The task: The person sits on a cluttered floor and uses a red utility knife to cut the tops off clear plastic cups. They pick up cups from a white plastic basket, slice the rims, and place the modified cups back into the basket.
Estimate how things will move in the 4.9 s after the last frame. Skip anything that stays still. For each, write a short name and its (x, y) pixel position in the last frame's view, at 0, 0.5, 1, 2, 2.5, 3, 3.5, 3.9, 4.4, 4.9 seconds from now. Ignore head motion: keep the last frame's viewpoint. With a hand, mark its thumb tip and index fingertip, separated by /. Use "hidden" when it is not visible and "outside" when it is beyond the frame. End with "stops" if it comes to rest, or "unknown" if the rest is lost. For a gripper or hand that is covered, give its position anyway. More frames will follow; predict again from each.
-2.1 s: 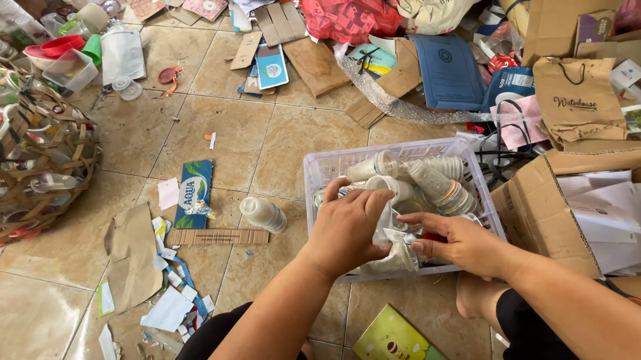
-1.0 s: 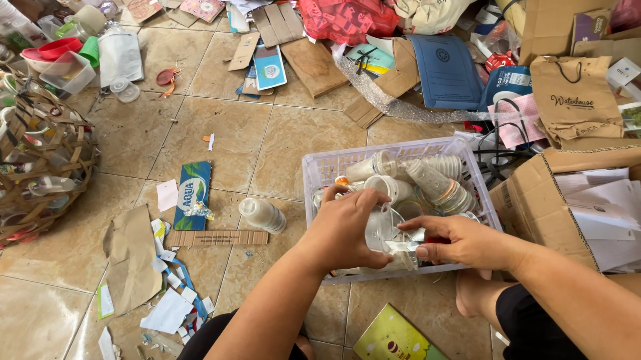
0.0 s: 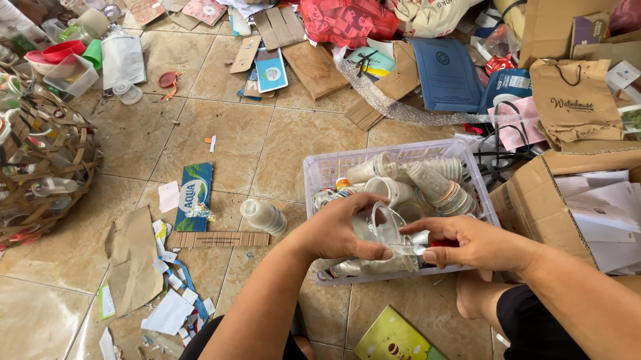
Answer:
red utility knife: (439, 242) (436, 243) (438, 238) (434, 243) (436, 247) (433, 238) (431, 232) (457, 216) (444, 235) (445, 235)
clear plastic cup: (377, 226) (374, 226) (374, 224) (370, 214) (372, 215) (368, 214) (372, 203) (379, 210) (385, 226) (387, 235)
left hand: (382, 259)/(383, 211) (382, 260)/(383, 205) (382, 260)/(384, 213) (374, 235)/(381, 201) (374, 229)/(385, 200) (391, 245)/(372, 189) (397, 228)/(375, 180) (396, 244)/(382, 181) (396, 253)/(387, 193) (397, 260)/(390, 212)
right hand: (423, 258)/(404, 235) (423, 256)/(402, 236) (420, 253)/(401, 230) (424, 249)/(395, 235) (427, 247)/(396, 236) (423, 238)/(401, 226) (423, 230)/(402, 216) (446, 218)/(429, 189) (426, 243)/(407, 219) (427, 248)/(410, 226)

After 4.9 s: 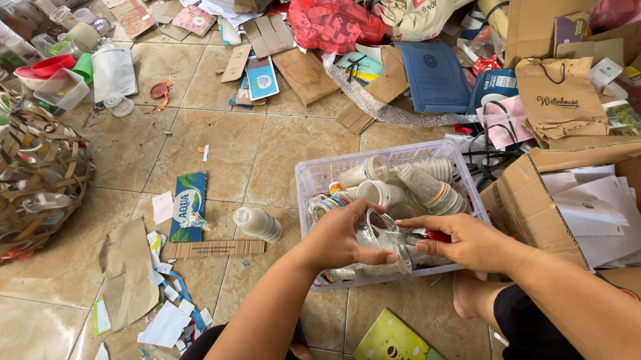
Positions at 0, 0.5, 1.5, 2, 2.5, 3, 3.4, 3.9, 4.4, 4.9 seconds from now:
red utility knife: (436, 236) (436, 238) (442, 239) (442, 250) (440, 251) (442, 258) (441, 258) (441, 249) (446, 220) (437, 216)
clear plastic cup: (379, 238) (372, 240) (364, 270) (358, 272) (359, 278) (358, 274) (358, 274) (360, 268) (386, 235) (390, 237)
left hand: (389, 262)/(381, 215) (385, 252)/(383, 221) (380, 227)/(394, 263) (375, 228)/(384, 260) (376, 235)/(388, 271) (375, 228)/(388, 269) (376, 227)/(389, 271) (369, 219)/(408, 273) (396, 259)/(398, 212) (401, 260)/(395, 213)
right hand: (419, 249)/(402, 228) (419, 250)/(400, 224) (427, 259)/(400, 227) (426, 271)/(396, 244) (423, 270)/(398, 248) (429, 281)/(398, 252) (428, 280)/(399, 256) (426, 267)/(398, 246) (414, 236)/(417, 228) (409, 226)/(413, 226)

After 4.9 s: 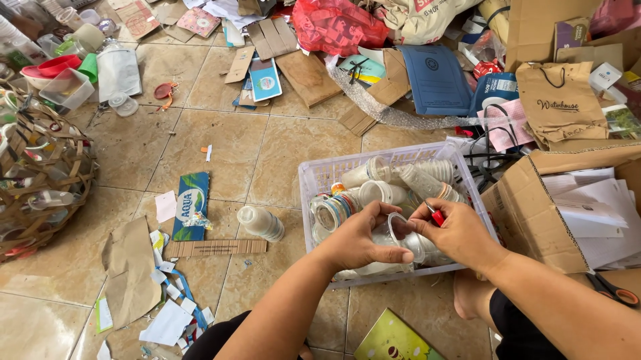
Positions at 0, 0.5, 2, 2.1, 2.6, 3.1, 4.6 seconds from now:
red utility knife: (440, 218) (459, 197) (451, 209) (449, 209) (425, 217) (402, 219) (469, 244)
clear plastic cup: (393, 238) (387, 239) (235, 217) (239, 217) (250, 220) (253, 219) (264, 224)
clear plastic cup: (379, 229) (379, 229) (379, 229) (379, 229) (379, 229) (382, 225) (531, 260)
left hand: (404, 261)/(397, 215) (398, 255)/(396, 218) (264, 217)/(255, 206) (268, 218)/(258, 205) (272, 225)/(268, 217) (273, 213)/(269, 195) (434, 241)/(416, 182)
right hand: (412, 228)/(416, 227) (433, 187)/(432, 200) (420, 214)/(421, 209) (420, 214)/(419, 209) (407, 230)/(407, 217) (394, 229)/(395, 221) (462, 246)/(438, 223)

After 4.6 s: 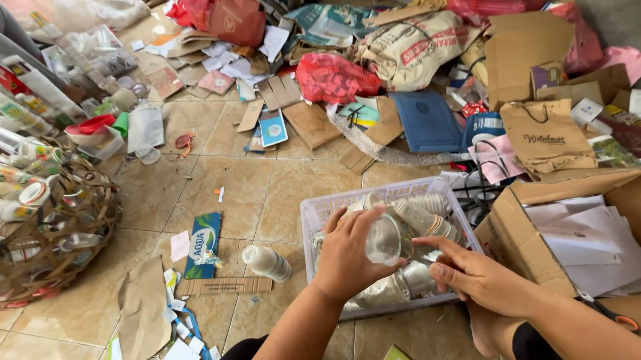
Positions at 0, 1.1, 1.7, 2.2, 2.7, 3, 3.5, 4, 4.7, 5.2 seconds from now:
red utility knife: (441, 264) (437, 264) (437, 258) (438, 261) (443, 262) (448, 258) (445, 256) (439, 250) (436, 238) (428, 235)
clear plastic cup: (382, 241) (384, 235) (386, 242) (385, 246) (384, 245) (387, 253) (387, 259) (386, 260) (383, 231) (379, 231)
left hand: (404, 261)/(382, 207) (396, 263)/(390, 214) (400, 276)/(387, 223) (398, 285)/(392, 233) (397, 280)/(390, 237) (391, 279)/(401, 249) (388, 265)/(402, 253) (382, 256)/(389, 241) (399, 259)/(385, 211) (409, 253)/(374, 211)
right hand: (433, 266)/(413, 246) (425, 273)/(405, 260) (424, 269)/(406, 255) (424, 275)/(406, 259) (429, 276)/(411, 260) (431, 273)/(414, 257) (428, 272)/(408, 251) (424, 260)/(402, 240) (423, 238)/(408, 222) (413, 235)/(399, 219)

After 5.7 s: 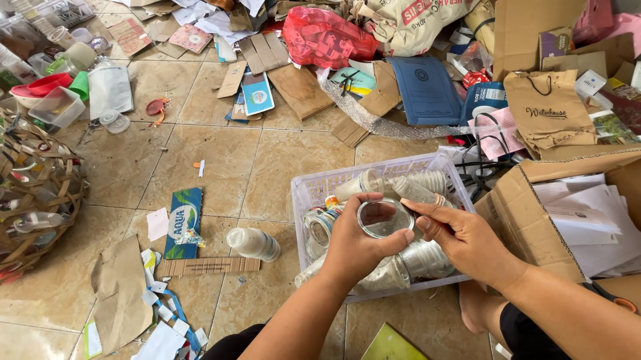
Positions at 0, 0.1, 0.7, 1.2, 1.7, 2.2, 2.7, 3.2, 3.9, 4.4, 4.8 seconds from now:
red utility knife: (431, 221) (431, 221) (443, 199) (433, 224) (425, 221) (417, 220) (425, 209) (445, 238) (431, 230) (439, 229) (430, 223)
clear plastic cup: (384, 220) (383, 220) (379, 219) (378, 222) (381, 222) (373, 220) (380, 255) (375, 214) (382, 217) stops
left hand: (410, 236)/(380, 199) (410, 235)/(381, 201) (411, 233)/(369, 194) (404, 246)/(373, 189) (410, 245)/(372, 193) (397, 229)/(367, 203) (391, 214)/(374, 218) (408, 243)/(360, 184) (398, 232)/(371, 191) (399, 232)/(368, 190) (399, 238)/(365, 190)
right hand: (419, 223)/(406, 206) (419, 222)/(406, 205) (435, 198)/(423, 183) (420, 226)/(400, 204) (417, 223)/(399, 206) (406, 222)/(391, 207) (416, 209)/(403, 197) (431, 223)/(412, 200) (414, 240)/(402, 197) (424, 218)/(407, 188) (422, 222)/(404, 195)

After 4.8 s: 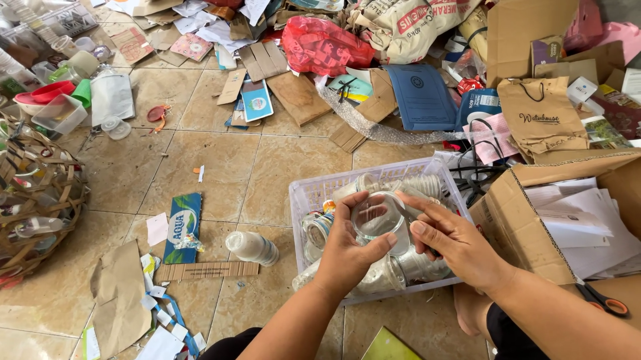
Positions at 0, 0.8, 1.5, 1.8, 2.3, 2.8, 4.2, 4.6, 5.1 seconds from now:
red utility knife: (427, 225) (436, 236) (439, 242) (439, 243) (439, 247) (441, 246) (432, 239) (434, 241) (437, 247)
clear plastic cup: (381, 222) (371, 224) (373, 234) (375, 237) (374, 238) (376, 237) (380, 234) (378, 240) (380, 248)
left hand: (396, 240)/(364, 194) (389, 255)/(370, 192) (384, 265)/(376, 208) (383, 267)/(379, 210) (376, 268)/(380, 214) (373, 264)/(386, 214) (399, 266)/(369, 209) (398, 274)/(386, 211) (391, 273)/(382, 225)
right hand: (419, 224)/(401, 199) (422, 240)/(401, 212) (423, 247)/(402, 221) (422, 250)/(400, 221) (423, 259)/(397, 221) (423, 257)/(397, 221) (414, 242)/(396, 220) (415, 244)/(395, 220) (419, 256)/(400, 233)

